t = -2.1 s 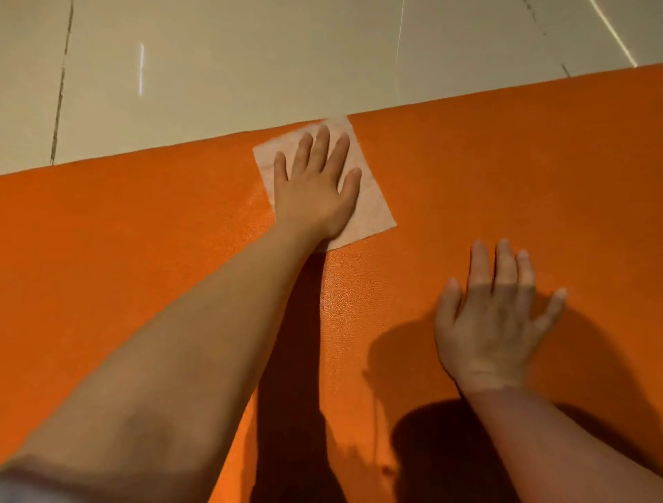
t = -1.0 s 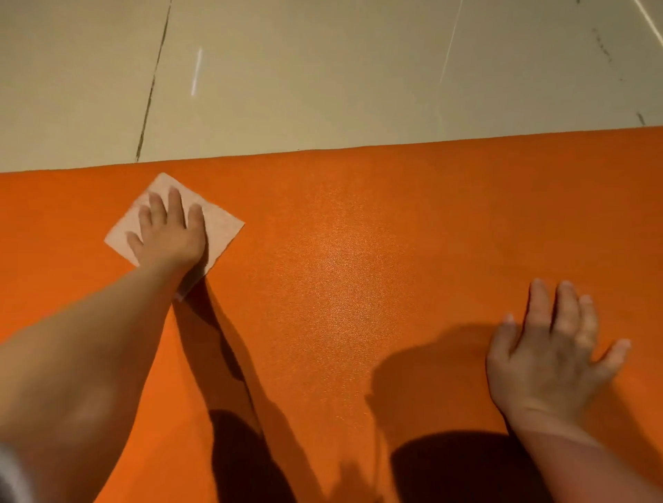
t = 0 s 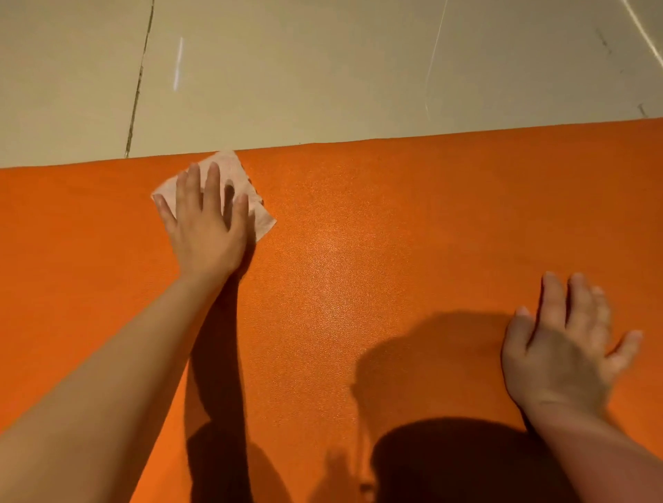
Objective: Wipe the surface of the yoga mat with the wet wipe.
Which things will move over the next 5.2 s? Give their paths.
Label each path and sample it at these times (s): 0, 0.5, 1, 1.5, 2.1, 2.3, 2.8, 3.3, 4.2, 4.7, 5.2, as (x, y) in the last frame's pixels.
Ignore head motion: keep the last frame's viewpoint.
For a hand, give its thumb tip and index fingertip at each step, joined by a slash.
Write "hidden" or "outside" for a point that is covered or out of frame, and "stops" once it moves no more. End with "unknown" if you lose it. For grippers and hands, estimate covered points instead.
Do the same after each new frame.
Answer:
white wet wipe: (213, 204) (312, 178) (334, 228) (401, 202) (200, 212) (339, 201) (311, 178) (280, 166) (200, 226) (203, 229) (283, 245)
left hand: (244, 198)/(218, 170) (343, 168)/(352, 150) (273, 213)/(257, 204) (469, 192)/(459, 158) (240, 186)/(213, 164) (410, 197)/(395, 160) (333, 215)/(319, 159) (291, 177)/(269, 142) (240, 220)/(199, 193) (244, 217)/(229, 190) (323, 248)/(323, 209)

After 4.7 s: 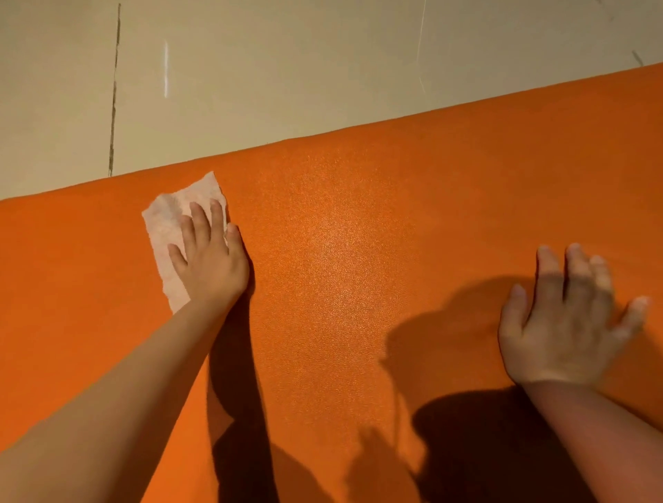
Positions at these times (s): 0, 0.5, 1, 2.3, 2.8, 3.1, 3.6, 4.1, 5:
white wet wipe: (190, 239) (268, 246) (309, 303) outside outside outside outside outside outside
left hand: (228, 222)/(211, 196) (307, 245)/(305, 205) (355, 299)/(343, 256) outside outside outside outside outside outside
right hand: (520, 287)/(552, 251) (518, 283)/(547, 247) (522, 286)/(545, 246) outside/(512, 487) outside outside/(513, 500) outside/(516, 494) outside outside

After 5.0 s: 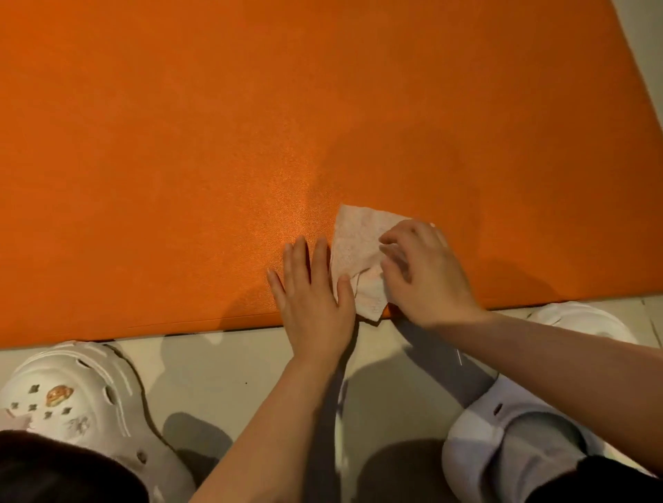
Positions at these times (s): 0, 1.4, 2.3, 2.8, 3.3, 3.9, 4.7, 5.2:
white wet wipe: (377, 259) (413, 263) (461, 227) (274, 191) (302, 257) (305, 177) (283, 284) (242, 276)
orange yoga mat: (218, 145) (218, 145) (182, 127) (78, 106) (113, 144) (120, 101) (108, 154) (65, 169)
left hand: (341, 274)/(318, 239) (303, 315)/(305, 240) (164, 248)/(186, 219) outside (148, 338)/(148, 283) outside (88, 340)/(76, 272) (157, 327)/(130, 274)
right hand: (386, 255)/(381, 232) (409, 327)/(387, 269) (420, 292)/(420, 228) (273, 253)/(233, 197) (281, 327)/(264, 258) (299, 235)/(280, 179) (294, 324)/(270, 297) (206, 334)/(197, 290)

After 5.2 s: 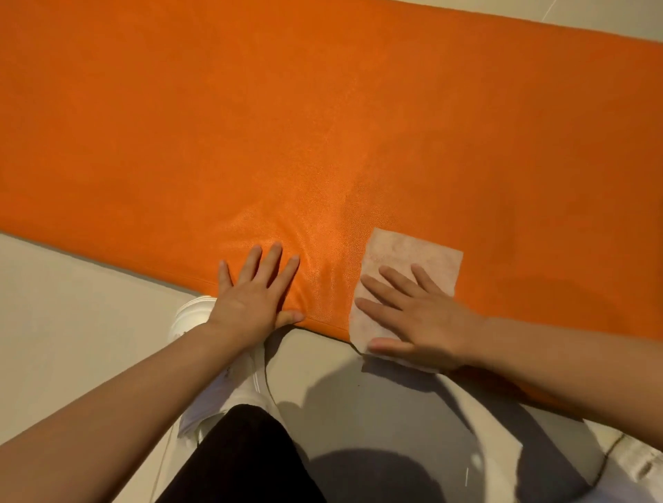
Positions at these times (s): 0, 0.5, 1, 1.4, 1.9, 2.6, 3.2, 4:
white wet wipe: (406, 298) (396, 225) (339, 269) (527, 336) (366, 307) (374, 277) (448, 275) (561, 373)
left hand: (311, 311)/(293, 252) (307, 307)/(274, 248) (297, 303)/(264, 274) (294, 317)/(272, 250) (284, 298)/(274, 245) (287, 297)/(270, 249) (283, 300)/(266, 247) (359, 330)/(358, 290)
right hand: (368, 340)/(352, 291) (359, 231)/(376, 197) (320, 278)/(341, 242) (482, 325)/(515, 292) (329, 334)/(333, 301) (334, 284)/(346, 243) (403, 264)/(437, 237) (519, 340)/(568, 334)

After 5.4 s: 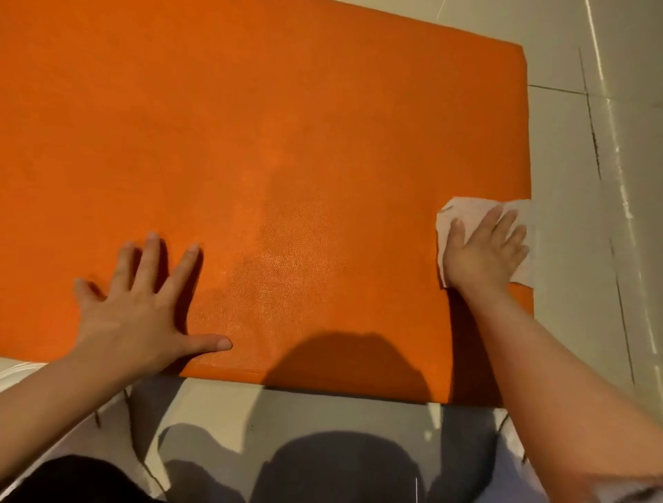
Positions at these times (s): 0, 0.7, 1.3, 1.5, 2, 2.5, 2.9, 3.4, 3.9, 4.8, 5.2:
white wet wipe: (486, 243) (349, 158) (299, 174) (436, 172) (252, 229) (309, 225) (289, 176) (207, 230) (401, 210) (350, 215) (498, 191)
left hand: (233, 337)/(192, 236) (179, 323)/(129, 218) (183, 326)/(133, 218) (185, 325)/(131, 216) (186, 324)/(133, 214) (187, 325)/(131, 216) (185, 324)/(133, 216) (184, 320)/(132, 219) (196, 313)/(134, 212) (253, 320)/(261, 219) (251, 316)/(259, 226)
right hand: (456, 222)/(497, 208) (312, 158)/(331, 124) (258, 183)/(274, 145) (395, 160)/(425, 139) (214, 238)/(227, 195) (270, 232)/(293, 212) (249, 180)/(257, 142) (163, 247)/(162, 203) (360, 200)/(391, 178) (307, 217)/(324, 179) (472, 169)/(505, 156)

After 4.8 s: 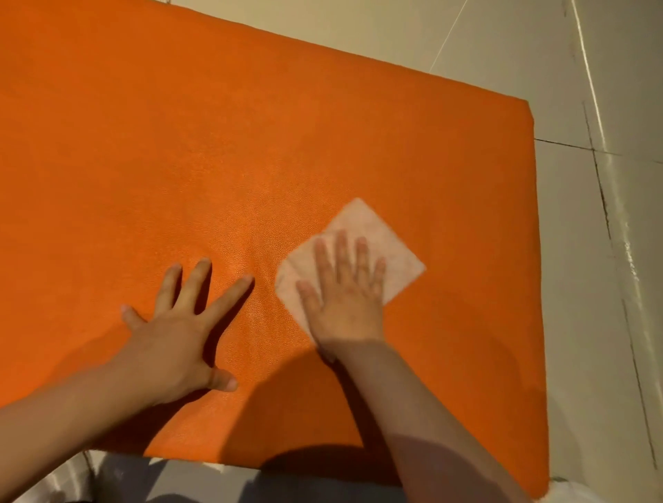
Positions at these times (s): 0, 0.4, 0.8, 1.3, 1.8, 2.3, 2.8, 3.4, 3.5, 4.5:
white wet wipe: (349, 274) (507, 249) (407, 285) (302, 428) hidden (461, 167) (538, 238) (434, 204) (483, 189) (491, 202)
left hand: (237, 391)/(252, 279) (235, 386)/(249, 288) (235, 388)/(252, 290) outside unknown
right hand: (303, 277)/(323, 232) (479, 226)/(513, 212) (369, 274)/(394, 243) (304, 360)/(282, 346) unknown

